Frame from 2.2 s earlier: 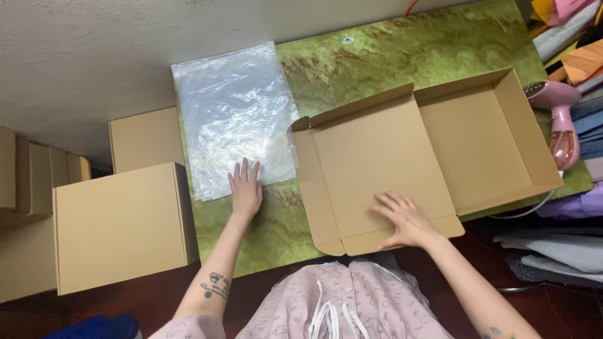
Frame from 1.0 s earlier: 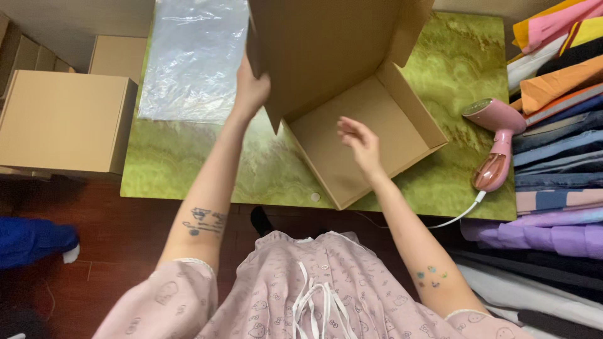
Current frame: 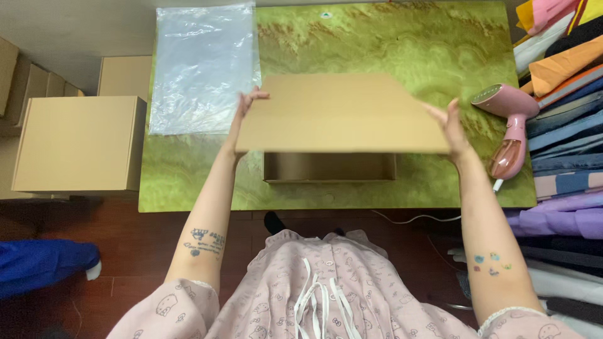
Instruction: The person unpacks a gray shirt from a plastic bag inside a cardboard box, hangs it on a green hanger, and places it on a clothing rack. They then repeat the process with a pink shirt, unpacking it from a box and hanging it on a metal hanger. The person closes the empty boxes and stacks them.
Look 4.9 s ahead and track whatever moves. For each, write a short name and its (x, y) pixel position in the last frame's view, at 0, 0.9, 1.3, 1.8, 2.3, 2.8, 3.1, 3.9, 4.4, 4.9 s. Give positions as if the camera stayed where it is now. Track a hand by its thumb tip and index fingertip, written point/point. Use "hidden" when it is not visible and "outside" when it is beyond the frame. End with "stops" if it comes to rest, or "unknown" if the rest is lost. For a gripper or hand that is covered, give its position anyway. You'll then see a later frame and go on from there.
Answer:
empty brown cardboard box: (334, 122) (329, 133) (330, 134) (329, 135) (329, 135) (331, 135) (329, 136) (328, 138) (328, 139) (327, 134)
left hand: (243, 101)/(267, 93) (284, 193)/(269, 178) (283, 193)/(268, 180) (283, 196)/(264, 176) (274, 190)/(266, 179) (272, 188)/(268, 181) (273, 190)/(268, 182) (274, 194)/(271, 185) (273, 195)/(272, 187) (285, 196)/(266, 172)
right hand: (454, 102)/(422, 96) (384, 186)/(388, 179) (384, 187)/(388, 178) (382, 188)/(396, 176) (380, 189)/(391, 175) (381, 189)/(391, 175) (380, 189)/(390, 175) (382, 190)/(391, 177) (382, 190)/(391, 176) (377, 192)/(392, 175)

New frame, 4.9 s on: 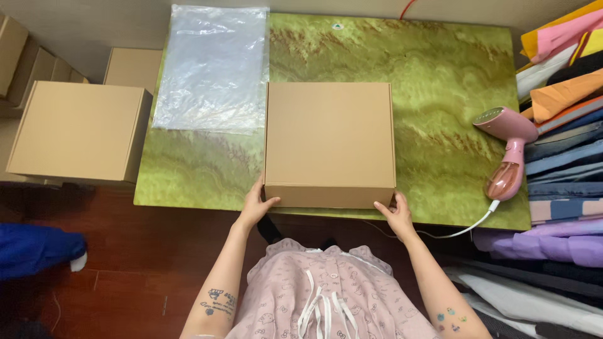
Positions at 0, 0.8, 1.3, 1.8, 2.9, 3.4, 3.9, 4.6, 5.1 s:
empty brown cardboard box: (330, 141) (353, 136) (325, 201) (218, 175) (40, 74) (65, 7) (117, 49) (126, 60) (126, 60)
brown cardboard mailer box: (78, 131) (78, 131) (78, 131) (78, 131) (78, 131) (78, 131) (78, 131) (71, 121) (62, 122)
left hand: (283, 200)/(266, 174) (276, 129)/(258, 111) (274, 208)/(259, 200) (110, 217)/(108, 191) outside outside (51, 66)/(54, 51) (7, 77)/(32, 102) outside/(4, 123)
right hand: (375, 203)/(391, 188) (454, 131)/(445, 128) (376, 204)/(381, 198) (269, 175)/(277, 170) (83, 102)/(97, 92) (78, 43)/(93, 23) (135, 69)/(152, 58) (100, 95)/(119, 81) (79, 117)/(111, 123)

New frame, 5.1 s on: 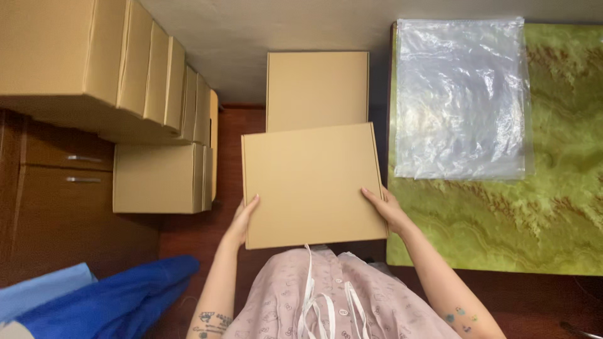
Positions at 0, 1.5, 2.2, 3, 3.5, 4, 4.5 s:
brown cardboard mailer box: (314, 186) outside outside outside outside outside outside
left hand: (263, 196)/(255, 191) outside outside outside outside (589, 311)/(556, 294) outside
right hand: (358, 190)/(368, 186) outside outside outside outside outside outside

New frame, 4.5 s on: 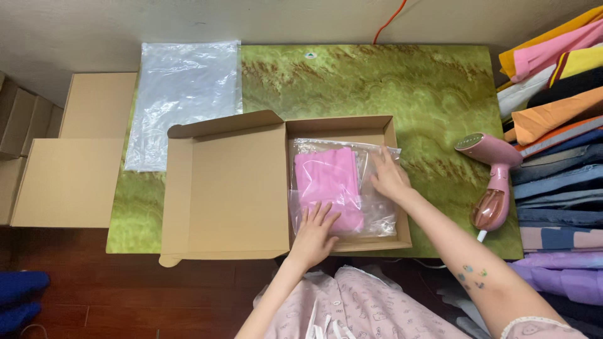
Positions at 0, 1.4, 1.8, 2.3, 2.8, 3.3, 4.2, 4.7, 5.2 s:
clear plastic zip bag: (344, 188) (353, 216) (351, 214) (354, 212) (347, 214) (338, 211) (358, 214) stops
pink lace-trimmed shirt: (329, 186) (337, 214) (337, 212) (342, 213) (337, 213) (353, 148) (291, 195) outside outside
left hand: (338, 240)/(340, 217) (298, 166)/(295, 164) (296, 174)/(303, 170) (366, 201)/(363, 197) (340, 180)/(340, 184) (319, 121)/(332, 123) (273, 297)/(278, 285) outside outside
right hand: (369, 182)/(370, 161) (419, 214)/(414, 214) (405, 203)/(400, 201) (399, 199)/(395, 194) (371, 219)/(390, 187) (360, 222)/(375, 198) (305, 184)/(289, 168) outside outside

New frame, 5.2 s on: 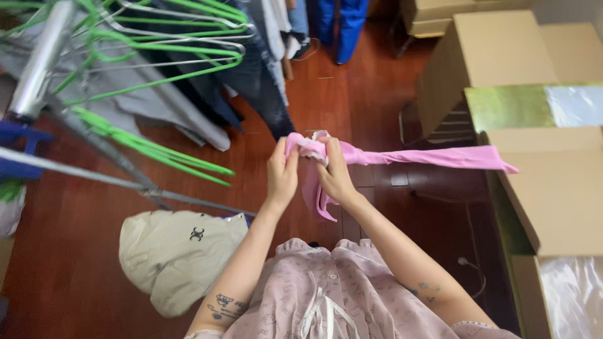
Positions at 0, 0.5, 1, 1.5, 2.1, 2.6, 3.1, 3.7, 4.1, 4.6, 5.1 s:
pink lace-trimmed shirt: (325, 162) (293, 152) (302, 136) (304, 138) (294, 194) (290, 168) (310, 138) (293, 162) (302, 144) (302, 132) (322, 132)
silver metal hanger: (179, 30) (179, 30) (179, 30) (179, 30) (177, 28) (288, 94) (319, 123) (345, 70) (338, 80) (330, 118) (326, 115)
left hand: (300, 148)/(302, 152) (256, 126)/(259, 135) (268, 134)/(245, 128) (282, 170)/(280, 163) (283, 158)/(285, 154) (277, 136)/(272, 132) (298, 113)/(303, 116) (300, 133)/(292, 139) (298, 113)/(295, 111) (288, 97)/(286, 93) (266, 134)/(270, 133)
right hand: (317, 160)/(317, 146) (320, 154)/(318, 140) (335, 124)/(338, 111) (308, 101)/(312, 98) (217, 5)/(217, 20) (342, 99)/(340, 102) (365, 135)/(360, 133) (359, 68)/(354, 87) (356, 72)/(348, 93) (344, 94)/(342, 112) (345, 87)/(352, 102)

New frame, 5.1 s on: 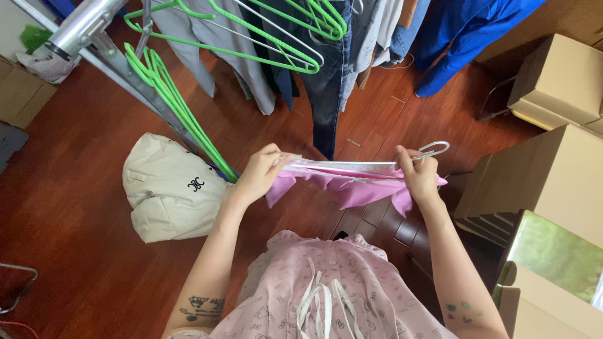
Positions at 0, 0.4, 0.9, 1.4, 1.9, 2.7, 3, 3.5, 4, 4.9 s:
pink lace-trimmed shirt: (347, 186) (356, 183) (333, 193) (342, 181) (363, 186) (413, 116) (388, 49) outside outside outside
silver metal hanger: (363, 164) (366, 172) (340, 165) (332, 161) (356, 152) (404, 83) (381, 15) outside outside outside
silver metal hanger: hidden hidden hidden hidden outside outside outside outside outside (408, 68)
left hand: (290, 162)/(295, 162) (313, 190)/(309, 177) (311, 180)/(304, 183) (306, 170)/(296, 172) (313, 158)/(311, 144) (363, 74)/(363, 47) (363, 65)/(349, 35) (376, 63)/(367, 27) (369, 62)/(369, 47) (368, 60)/(364, 23)
right hand: (398, 150)/(395, 169) (368, 162)/(375, 176) (390, 161)/(389, 149) (393, 182)/(395, 164) (428, 190)/(425, 184) (452, 135)/(450, 130) (419, 68)/(417, 61) outside outside (439, 91)/(432, 91)

